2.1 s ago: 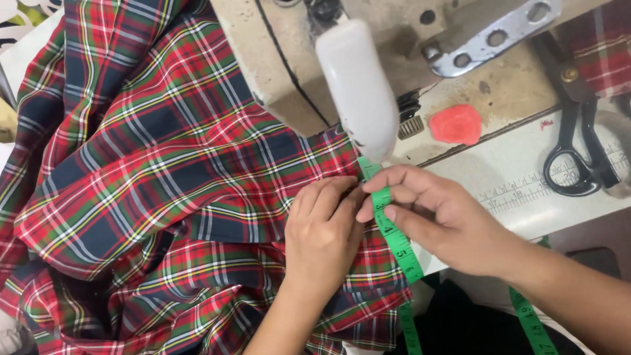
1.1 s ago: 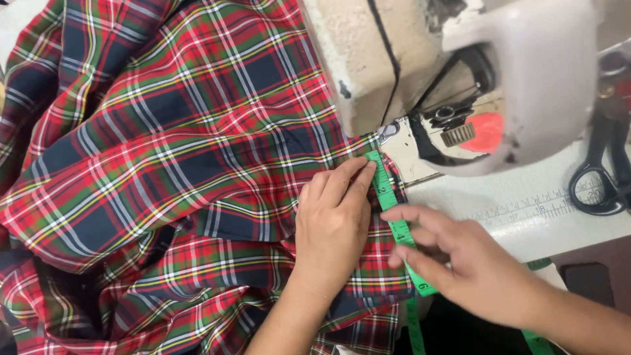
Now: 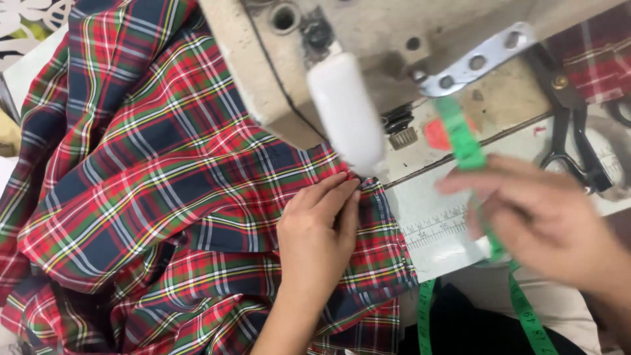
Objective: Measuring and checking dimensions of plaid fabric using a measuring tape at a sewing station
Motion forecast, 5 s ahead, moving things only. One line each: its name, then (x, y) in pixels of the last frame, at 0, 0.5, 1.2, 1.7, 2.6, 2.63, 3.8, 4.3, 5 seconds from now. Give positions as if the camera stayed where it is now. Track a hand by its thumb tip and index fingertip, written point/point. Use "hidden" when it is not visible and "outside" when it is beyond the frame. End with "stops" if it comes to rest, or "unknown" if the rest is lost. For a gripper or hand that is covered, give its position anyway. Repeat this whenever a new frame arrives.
green measuring tape: (467, 153) (498, 205) (434, 238) (434, 238) (434, 238) (434, 238) (410, 222) (409, 228) (406, 221)
left hand: (354, 194)/(356, 183) (334, 165)/(328, 156) (344, 171)/(335, 172) (350, 190)/(353, 181) (351, 202)/(363, 189) (352, 202)/(366, 187) (369, 194)/(363, 187) (367, 198)/(370, 158) (367, 197)/(369, 158)
right hand: (482, 203)/(442, 185) (479, 130)/(460, 122) (362, 221)/(366, 155) (361, 188)/(360, 141) (375, 203)/(369, 148) (375, 204)/(366, 145) (398, 196)/(378, 167) (392, 196)/(371, 162) (405, 220)/(389, 187)

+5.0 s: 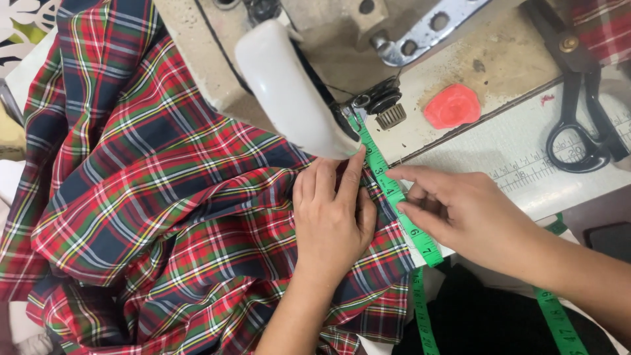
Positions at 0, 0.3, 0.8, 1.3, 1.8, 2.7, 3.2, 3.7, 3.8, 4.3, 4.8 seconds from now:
green measuring tape: (404, 211) (400, 205) (401, 210) (399, 202) (396, 205) (407, 207) (464, 96) (512, 252) stops
large red plaid fabric: (182, 202) (181, 204) (181, 198) (178, 202) (179, 204) (180, 209) (233, 232) (242, 237) (247, 240) (223, 220) (190, 202)
left hand: (361, 189)/(361, 148) (362, 191)/(362, 152) (361, 192)/(364, 149) (363, 193)/(363, 155) (362, 195)/(363, 156) (368, 193)/(357, 161) (341, 193)/(344, 178) (307, 194)/(304, 185) (323, 197)/(321, 189) (364, 199)/(366, 183) (358, 188)/(350, 156)
right hand: (402, 211)/(386, 177) (400, 215)/(383, 176) (400, 207)/(384, 166) (401, 208)/(384, 166) (399, 208)/(383, 168) (414, 198)/(393, 160) (524, 87)/(512, 78) (356, 184)/(345, 140) (357, 185)/(346, 135) (363, 174)/(378, 141) (372, 175)/(363, 123)

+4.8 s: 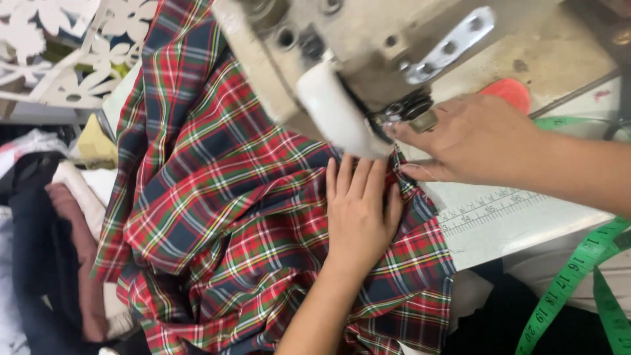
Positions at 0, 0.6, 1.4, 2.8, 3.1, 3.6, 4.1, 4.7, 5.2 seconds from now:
green measuring tape: (584, 258) (584, 258) (584, 258) (584, 258) (584, 258) (584, 258) (584, 258) (584, 258) (422, 197)
large red plaid fabric: (246, 197) (247, 217) (261, 218) (241, 207) (240, 210) (244, 213) (244, 207) (251, 210) (250, 207)
left hand: (394, 185)/(386, 155) (393, 178)/(391, 154) (386, 203)/(398, 178) (268, 233)/(241, 215) (375, 220)/(378, 203) (390, 180)/(375, 161) (374, 163)/(353, 137) (373, 258)/(324, 227) (356, 185)/(369, 163)
right hand: (409, 174)/(399, 125) (453, 154)/(467, 112) (485, 349)/(473, 344) (494, 214)/(453, 203) (475, 230)/(476, 220) (428, 229)/(416, 181) (417, 209)/(407, 157) (474, 247)/(455, 200) (447, 214)/(432, 205)

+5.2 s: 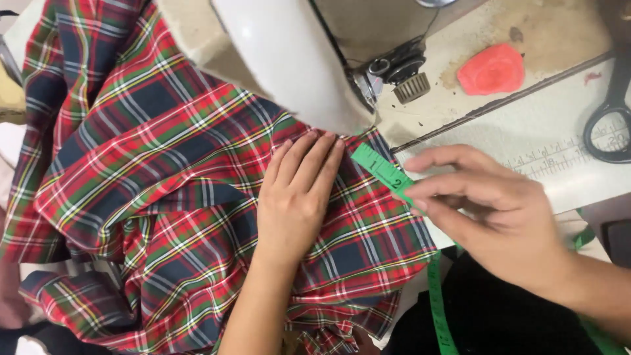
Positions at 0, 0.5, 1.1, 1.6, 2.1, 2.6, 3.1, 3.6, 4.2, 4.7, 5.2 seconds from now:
green measuring tape: (394, 179) (383, 189) (383, 193) (404, 206) (396, 214) (395, 214) (398, 222) (417, 239) (412, 239) (409, 229) (383, 204)
large red plaid fabric: (197, 187) (199, 181) (201, 225) (203, 183) (197, 192) (204, 190) (209, 200) (217, 198) (218, 196) (222, 196) (205, 180)
pink tailor's chalk: (491, 70) (491, 70) (491, 70) (491, 70) (412, 154) (377, 173) (466, 128) (556, 82) (549, 81) (508, 160) (449, 189)
left hand: (326, 166)/(342, 142) (335, 166)/(328, 153) (343, 164)/(358, 148) (395, 196)/(358, 145) (385, 191)/(356, 147) (377, 187)/(358, 149) (379, 192)/(362, 152) (408, 218)/(389, 190) (385, 201)/(389, 192) (392, 198)/(380, 174) (361, 156)/(324, 119)
right hand: (424, 207)/(410, 197) (388, 195)/(369, 171) (390, 198)/(368, 170) unknown

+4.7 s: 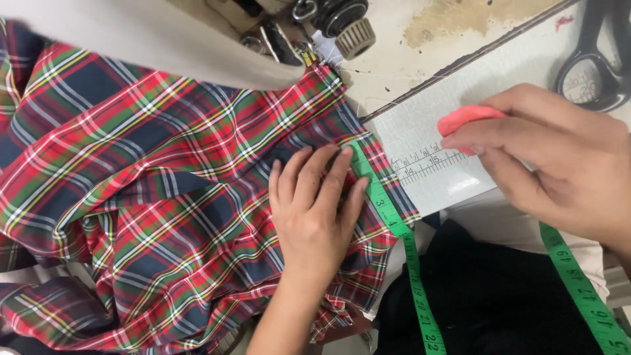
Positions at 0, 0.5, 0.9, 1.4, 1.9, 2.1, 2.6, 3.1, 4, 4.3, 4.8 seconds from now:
green measuring tape: (383, 204) (353, 181) (352, 197) (350, 211) (338, 202) (333, 201) (329, 201) (328, 206) (363, 224) (399, 229) (429, 261)
large red plaid fabric: (177, 187) (157, 172) (155, 179) (156, 186) (144, 183) (144, 186) (159, 197) (161, 204) (152, 218) (152, 226) (167, 200)
pink tailor's chalk: (468, 123) (411, 159) (365, 283) (362, 300) (379, 274) (375, 222) (349, 229) (400, 154) (496, 12) stops
left hand: (363, 174)/(348, 150) (326, 132)/(283, 94) (351, 163)/(280, 92) (346, 163)/(276, 90) (339, 189)/(254, 71) (335, 188)/(248, 71) (350, 216)/(318, 186) (345, 229)/(318, 185) (376, 264)/(347, 217) (323, 203)/(323, 191) (280, 195)/(230, 170)
right hand: (485, 141)/(447, 140) (424, 174)/(399, 144) (379, 281)/(365, 288) (375, 298)/(358, 295) (392, 277)/(370, 263) (399, 239)/(368, 216) (376, 234)/(355, 215) (366, 228)/(355, 223) (367, 206)/(326, 184) (409, 236)/(387, 230) (442, 273)/(425, 253)

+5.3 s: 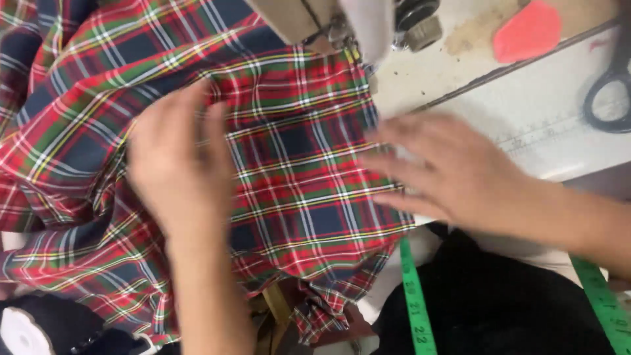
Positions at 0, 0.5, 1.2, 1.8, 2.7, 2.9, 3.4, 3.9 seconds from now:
large red plaid fabric: (227, 158) (207, 156) (199, 157) (199, 158) (177, 158) (166, 150) (175, 146) (174, 150)
left hand: (223, 110)/(214, 88) (357, 151)/(356, 140) (364, 152)/(360, 140) (353, 145)/(353, 133) (336, 96)/(327, 81) (338, 93)/(331, 82) (353, 138)/(351, 137) (363, 156)/(365, 148)
right hand: (375, 209)/(362, 163) (401, 216)/(399, 121) (414, 193)/(425, 115) (407, 214)/(399, 173) (345, 221)/(322, 156) (363, 195)/(353, 135) (374, 181)/(372, 94) (377, 168)/(367, 81)

